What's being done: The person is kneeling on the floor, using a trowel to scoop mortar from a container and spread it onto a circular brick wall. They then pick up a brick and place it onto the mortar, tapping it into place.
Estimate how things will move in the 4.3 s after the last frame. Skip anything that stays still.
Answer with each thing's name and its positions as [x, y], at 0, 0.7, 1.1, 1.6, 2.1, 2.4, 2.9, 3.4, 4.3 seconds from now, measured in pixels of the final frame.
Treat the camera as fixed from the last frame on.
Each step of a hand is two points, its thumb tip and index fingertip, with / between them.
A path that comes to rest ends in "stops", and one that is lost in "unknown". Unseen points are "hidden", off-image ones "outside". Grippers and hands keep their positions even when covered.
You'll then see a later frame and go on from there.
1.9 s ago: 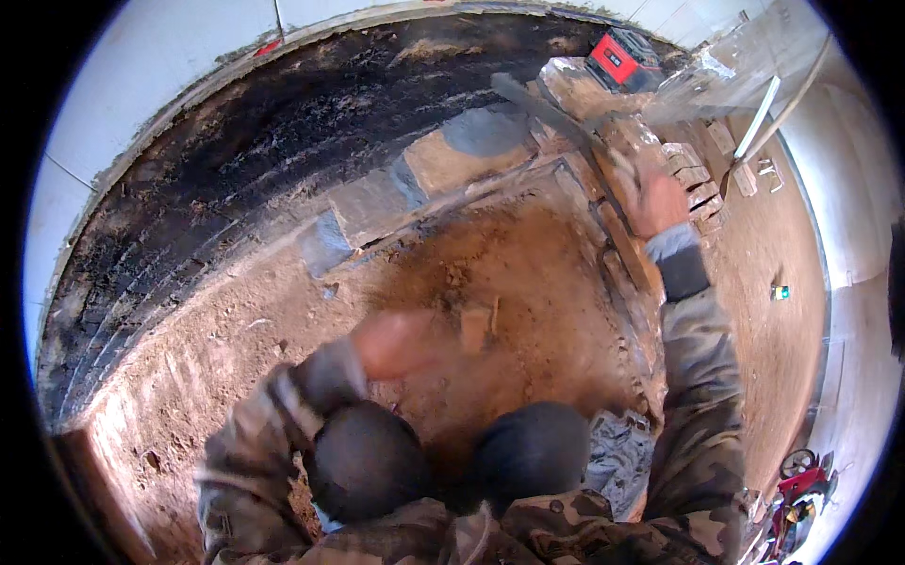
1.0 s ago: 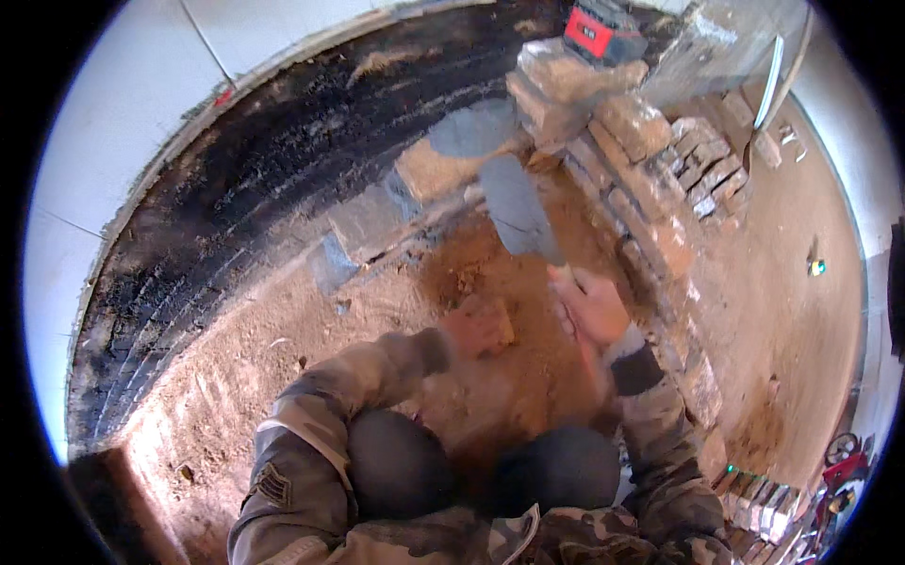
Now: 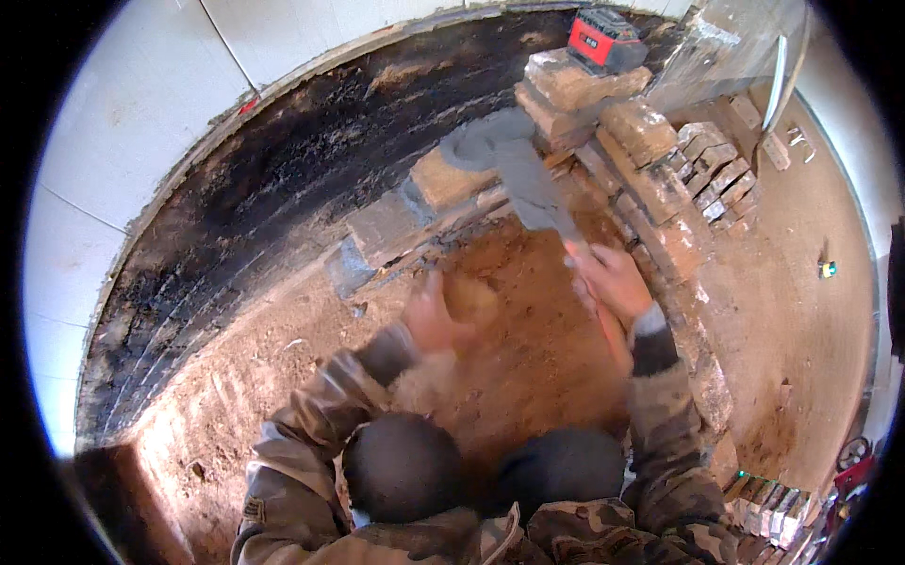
brick trowel with orange handle: [552, 215] [586, 329] [569, 342] [569, 343] [558, 326] [564, 297] [553, 208] [653, 332] [605, 519]
tan half brick: [468, 299] [434, 278] [441, 210] [498, 148] [500, 147] [505, 141] [509, 139] [495, 136] [495, 136]
left hand: [473, 323]/[441, 276] [368, 248]/[435, 236] [416, 232]/[420, 185] [486, 163]/[482, 116] [494, 152]/[490, 122] [498, 149]/[494, 119] [502, 147]/[499, 118] [524, 221]/[513, 183] [421, 381]/[439, 356]
right hand: [574, 250]/[573, 271] [596, 358]/[591, 373] [581, 370]/[574, 385] [581, 374]/[574, 387] [571, 358]/[569, 364] [578, 334]/[574, 332] [601, 232]/[605, 224] [665, 377]/[672, 368] [589, 543]/[583, 555]

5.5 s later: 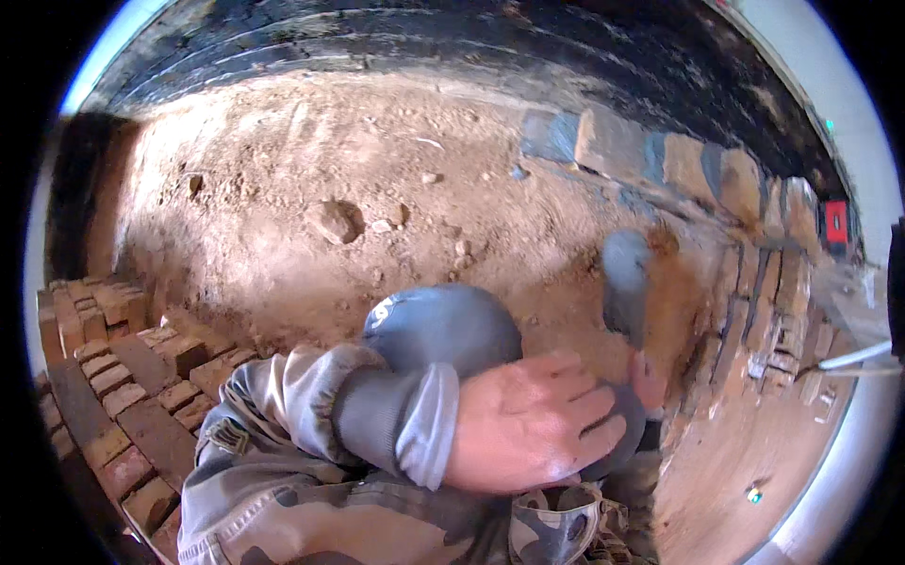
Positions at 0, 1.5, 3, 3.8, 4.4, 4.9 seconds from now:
brick trowel with orange handle: [629, 311] [487, 171] [468, 174] [496, 159] [417, 118] [510, 143]
worn brick with rounded end: hidden hidden outside [160, 549] [105, 365] [348, 102]
left hand: [555, 471]/[609, 421] [494, 406]/[528, 339] unknown
right hand: [637, 357]/[631, 366] [482, 195]/[473, 216] [480, 222]/[476, 207] [498, 210]/[500, 196] [461, 211]/[451, 185] [553, 256]/[568, 196]

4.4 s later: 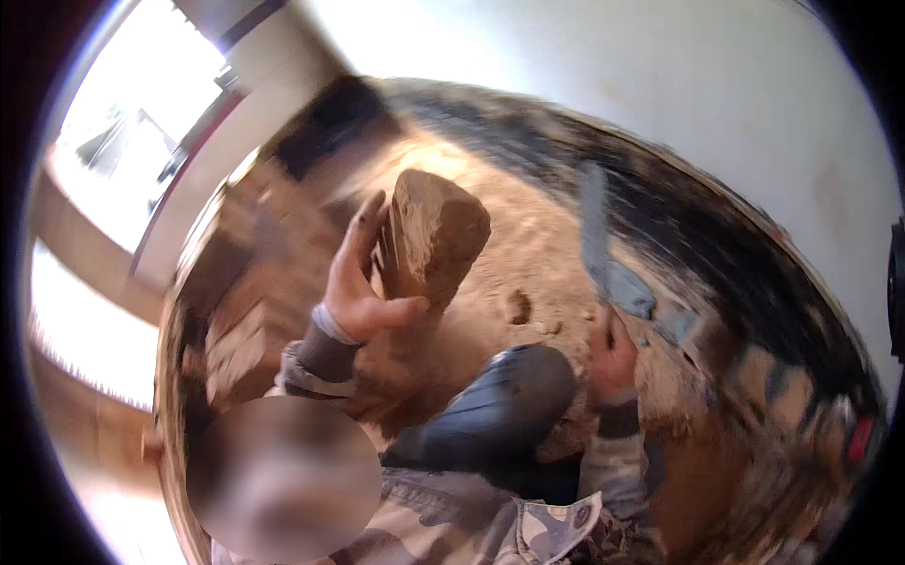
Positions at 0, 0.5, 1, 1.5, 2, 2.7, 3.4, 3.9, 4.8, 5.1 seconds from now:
brick trowel with orange handle: [598, 268] [635, 305] [730, 424] [697, 409] [686, 386] [654, 326] [713, 373] outside outside outside
worn brick with rounded end: [428, 254] [571, 243] [629, 291] [635, 288] [632, 287] [634, 287] [641, 285] [630, 281] stops
left hand: [418, 301]/[378, 196] [551, 255]/[581, 207] [602, 303]/[636, 265] [623, 303]/[650, 277] [609, 289]/[616, 257] [617, 291]/[623, 258] [616, 286]/[616, 249] [652, 316]/[659, 324] [615, 432]/[643, 419] [566, 468]/[618, 462]
right hand: [594, 328]/[597, 314] [626, 375]/[650, 346] [669, 463]/[700, 457] [645, 463]/[676, 453] [646, 443]/[675, 430] [640, 355]/[648, 355] [696, 420]/[715, 427] outside [454, 556]/[456, 554] outside

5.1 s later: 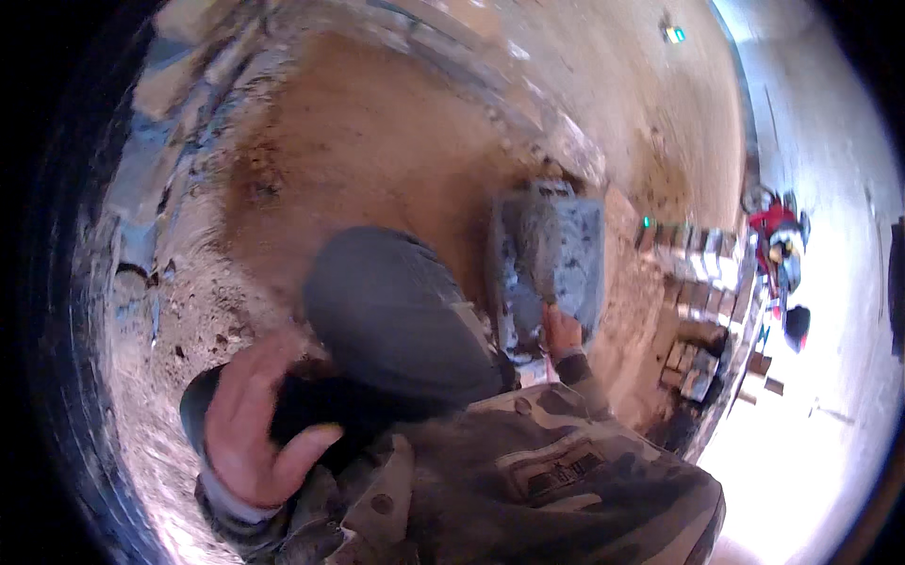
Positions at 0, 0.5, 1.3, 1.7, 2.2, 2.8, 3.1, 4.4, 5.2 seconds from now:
brick trowel with orange handle: [542, 275] [293, 177] [148, 309] [170, 262] [153, 342] [155, 241] [140, 226] [185, 142] [165, 208]
left hand: [329, 431]/[281, 340] [355, 378]/[304, 324] [308, 409]/[258, 361] [303, 439]/[248, 387] [297, 443]/[245, 391] [287, 398]/[245, 343] [230, 451]/[176, 409] outside outside
right hand: [544, 316]/[547, 313] [334, 181]/[350, 181] [174, 314]/[187, 309] [184, 274]/[210, 287] [178, 336]/[205, 346] [178, 226]/[185, 260] [182, 224]/[190, 228] [202, 139]/[228, 130] [205, 176]/[237, 168]

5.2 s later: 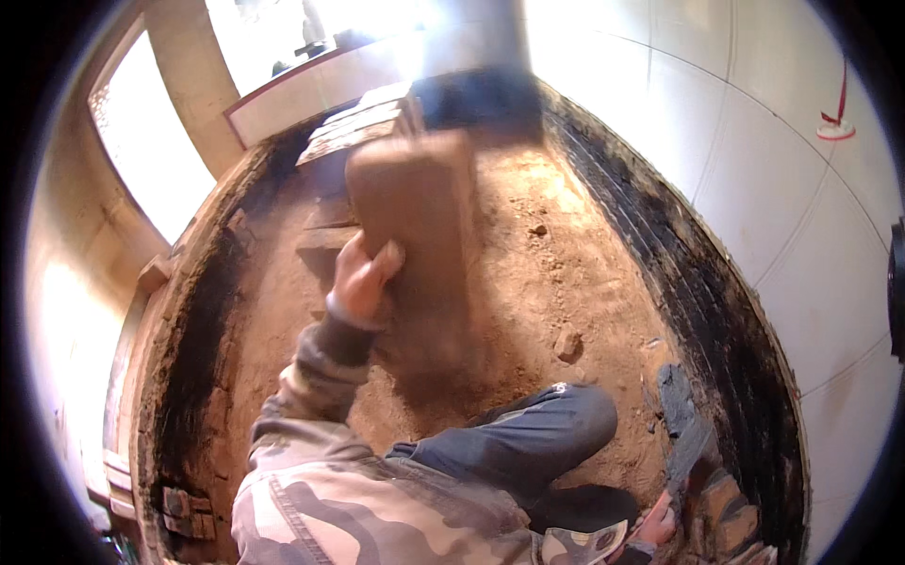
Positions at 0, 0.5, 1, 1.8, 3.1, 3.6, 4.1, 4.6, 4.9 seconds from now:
brick trowel with orange handle: [680, 466] [661, 488] [656, 509] [655, 484] outside [383, 529] [399, 531] [399, 557] outside
long brown brick: [417, 240] [627, 298] [676, 401] [676, 402] [681, 387] [680, 395] stops
left hand: [405, 241]/[415, 222] [626, 288]/[636, 286] [660, 401]/[701, 386] [655, 381]/[672, 357] [664, 371]/[669, 353] [685, 396]/[693, 395] [647, 457]/[659, 462] [615, 475]/[638, 480] [580, 491]/[611, 495]
right hand: [669, 496]/[656, 508] [637, 521]/[624, 517] [618, 529]/[607, 526] [623, 508]/[613, 506] outside [358, 505]/[345, 499] [392, 515]/[383, 509] [386, 540]/[384, 532] outside

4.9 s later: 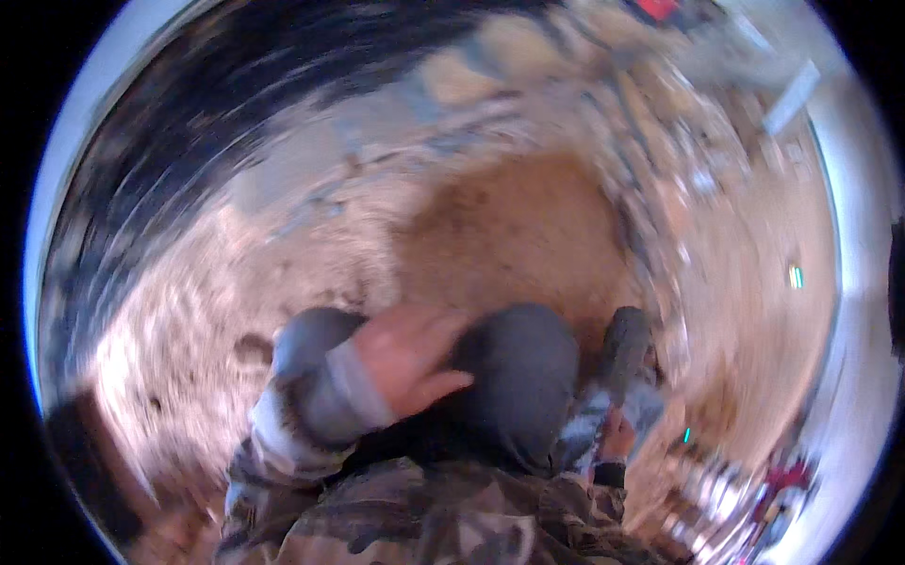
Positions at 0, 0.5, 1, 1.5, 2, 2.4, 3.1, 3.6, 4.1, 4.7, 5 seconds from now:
brick trowel with orange handle: [619, 374] [453, 140] [416, 88] [418, 132] [327, 171] [383, 143] [436, 176] [357, 250] [353, 273] [324, 258] [98, 329]
long tan brick: hidden hidden hidden hidden hidden hidden hidden outside outside [240, 557] [165, 453]
left hand: [460, 380]/[460, 319] [472, 388]/[459, 324] [452, 387]/[439, 321] [444, 388]/[437, 322] [429, 398]/[430, 335] [424, 394]/[426, 336] [284, 386]/[274, 360] outside outside outside [248, 539]/[135, 410]
right hand: [610, 407]/[607, 413] [500, 150]/[503, 150] [464, 120]/[467, 108] [435, 156]/[444, 181] [357, 186]/[360, 220] [417, 158]/[407, 184] [462, 202]/[482, 244] [395, 258]/[421, 274] [320, 339]/[353, 350] [302, 304]/[350, 329] [196, 338]/[270, 386]

